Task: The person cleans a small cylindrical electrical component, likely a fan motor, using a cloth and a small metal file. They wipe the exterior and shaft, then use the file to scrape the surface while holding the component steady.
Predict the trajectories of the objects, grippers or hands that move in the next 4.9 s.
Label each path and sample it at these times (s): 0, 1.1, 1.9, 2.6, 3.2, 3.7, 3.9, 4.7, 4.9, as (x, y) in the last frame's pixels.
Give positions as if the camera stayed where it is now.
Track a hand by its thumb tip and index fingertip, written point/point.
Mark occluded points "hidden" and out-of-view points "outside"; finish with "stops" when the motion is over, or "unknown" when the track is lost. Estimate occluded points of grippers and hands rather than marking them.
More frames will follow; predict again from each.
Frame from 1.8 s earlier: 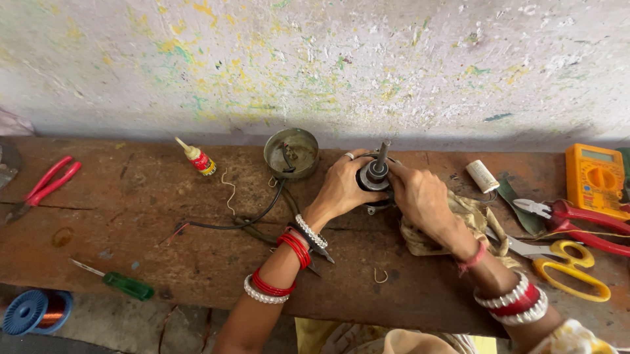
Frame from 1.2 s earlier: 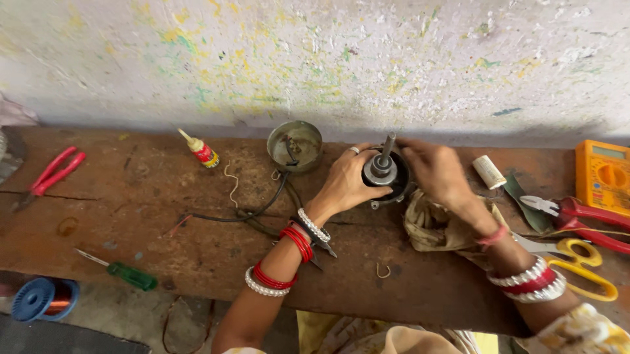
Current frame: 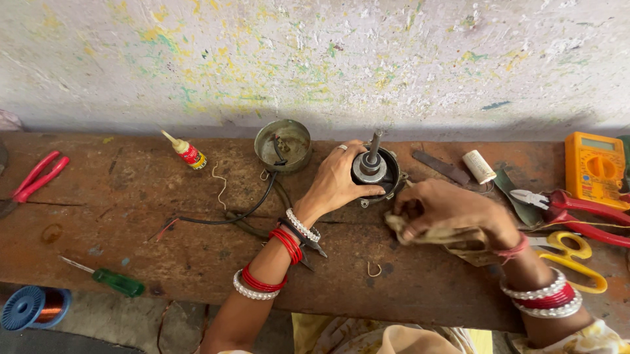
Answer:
dirty beige cloth: (448, 233) (401, 227) (398, 228) (405, 231) (423, 229) (423, 235) (420, 230) stops
right hand: (402, 238)/(394, 222) (391, 188)/(382, 175) (373, 188)/(370, 175) (379, 190)/(379, 175) (392, 185)/(389, 168) (380, 190)/(372, 172) (399, 182)/(389, 165) (397, 186)/(388, 171) (392, 186)/(383, 172)

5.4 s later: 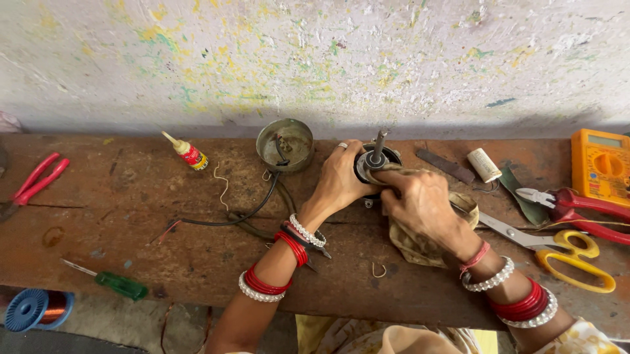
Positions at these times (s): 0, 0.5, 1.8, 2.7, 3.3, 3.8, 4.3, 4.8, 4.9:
dirty beige cloth: (421, 233) (422, 231) (414, 211) (414, 229) stops
right hand: (391, 188)/(379, 171) (383, 199)/(374, 171) (412, 164)/(409, 150) (393, 188)/(383, 167) (392, 178)/(384, 162) (390, 178)/(381, 164) (393, 177)/(384, 163) (392, 177)/(384, 163) (388, 188)/(378, 170)

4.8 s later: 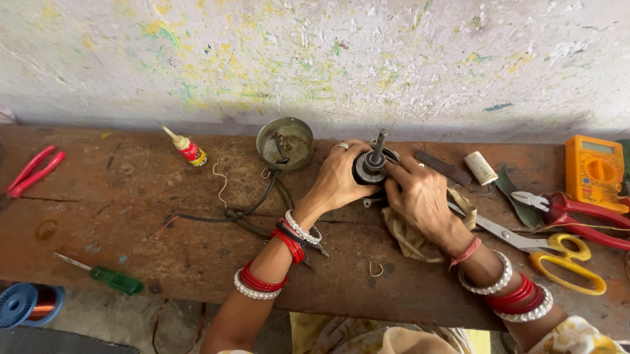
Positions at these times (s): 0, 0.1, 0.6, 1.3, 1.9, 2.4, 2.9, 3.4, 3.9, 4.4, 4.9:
dirty beige cloth: (416, 231) (416, 234) (422, 230) (412, 257) stops
flat dark file strip: (443, 168) (443, 168) (443, 168) (429, 160) (428, 156) (398, 161) (391, 172) hidden hidden hidden hidden
left hand: (377, 187)/(368, 151) (375, 188)/(365, 147) (379, 192)/(367, 146) (377, 181)/(365, 141) (351, 162)/(347, 132) (377, 182)/(369, 154) (384, 192)/(367, 158) (381, 190)/(373, 160) stops
right hand: (394, 178)/(386, 164) (390, 189)/(380, 170) (401, 180)/(392, 165) (423, 165)/(423, 160) (441, 164)/(435, 151) (409, 173)/(404, 159) (394, 183)/(386, 162) (385, 175)/(385, 160) (384, 170)/(381, 160) (393, 182)/(388, 167) (389, 180)/(384, 165)

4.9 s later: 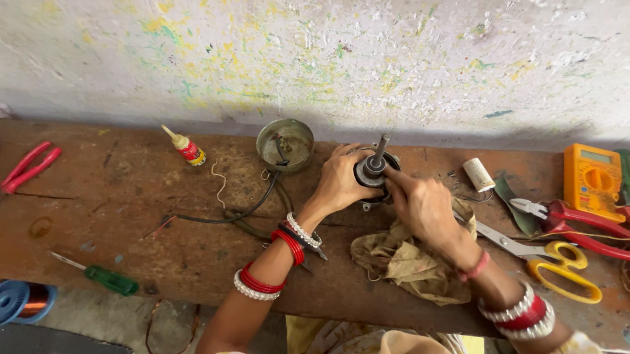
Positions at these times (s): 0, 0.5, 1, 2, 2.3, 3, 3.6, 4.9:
flat dark file strip: hidden (403, 145) (422, 148) (399, 164) (401, 177) hidden hidden hidden
right hand: (392, 182)/(387, 166) (409, 150)/(408, 128) (427, 157)/(425, 147) (391, 162)/(386, 151) (397, 173)/(394, 163) (389, 163)/(386, 157) (400, 184)/(395, 174) (398, 193)/(393, 179)

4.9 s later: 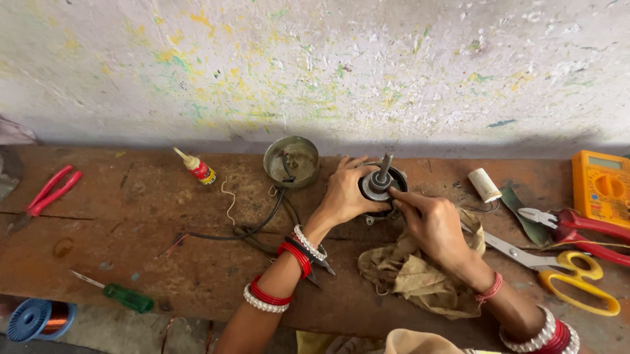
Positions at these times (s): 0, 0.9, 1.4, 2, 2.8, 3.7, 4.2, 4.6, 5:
right hand: (400, 203)/(394, 189) (393, 182)/(388, 169) (393, 183)/(389, 174) (397, 201)/(392, 189) (396, 186)/(390, 175) (396, 164)/(391, 156) (396, 188)/(390, 174) (395, 178)/(389, 169) (397, 190)/(391, 180)

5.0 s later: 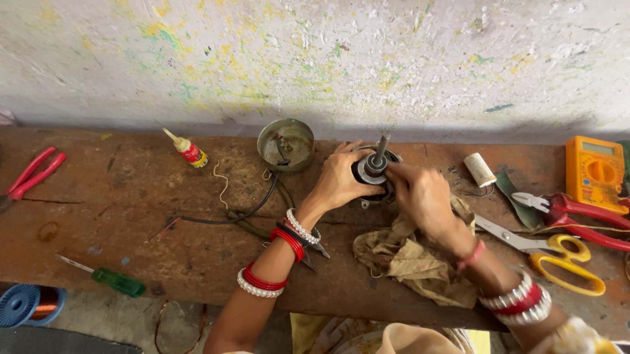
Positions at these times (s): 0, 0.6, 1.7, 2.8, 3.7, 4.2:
left hand: (381, 192)/(375, 159) (380, 191)/(374, 154) (382, 190)/(373, 151) (379, 189)/(371, 155) (383, 191)/(374, 152) (382, 194)/(366, 134)
right hand: (394, 175)/(388, 165) (389, 159)/(384, 151) (392, 173)/(387, 160) (392, 168)/(388, 153) (389, 165)/(385, 148) (389, 174)/(391, 145)

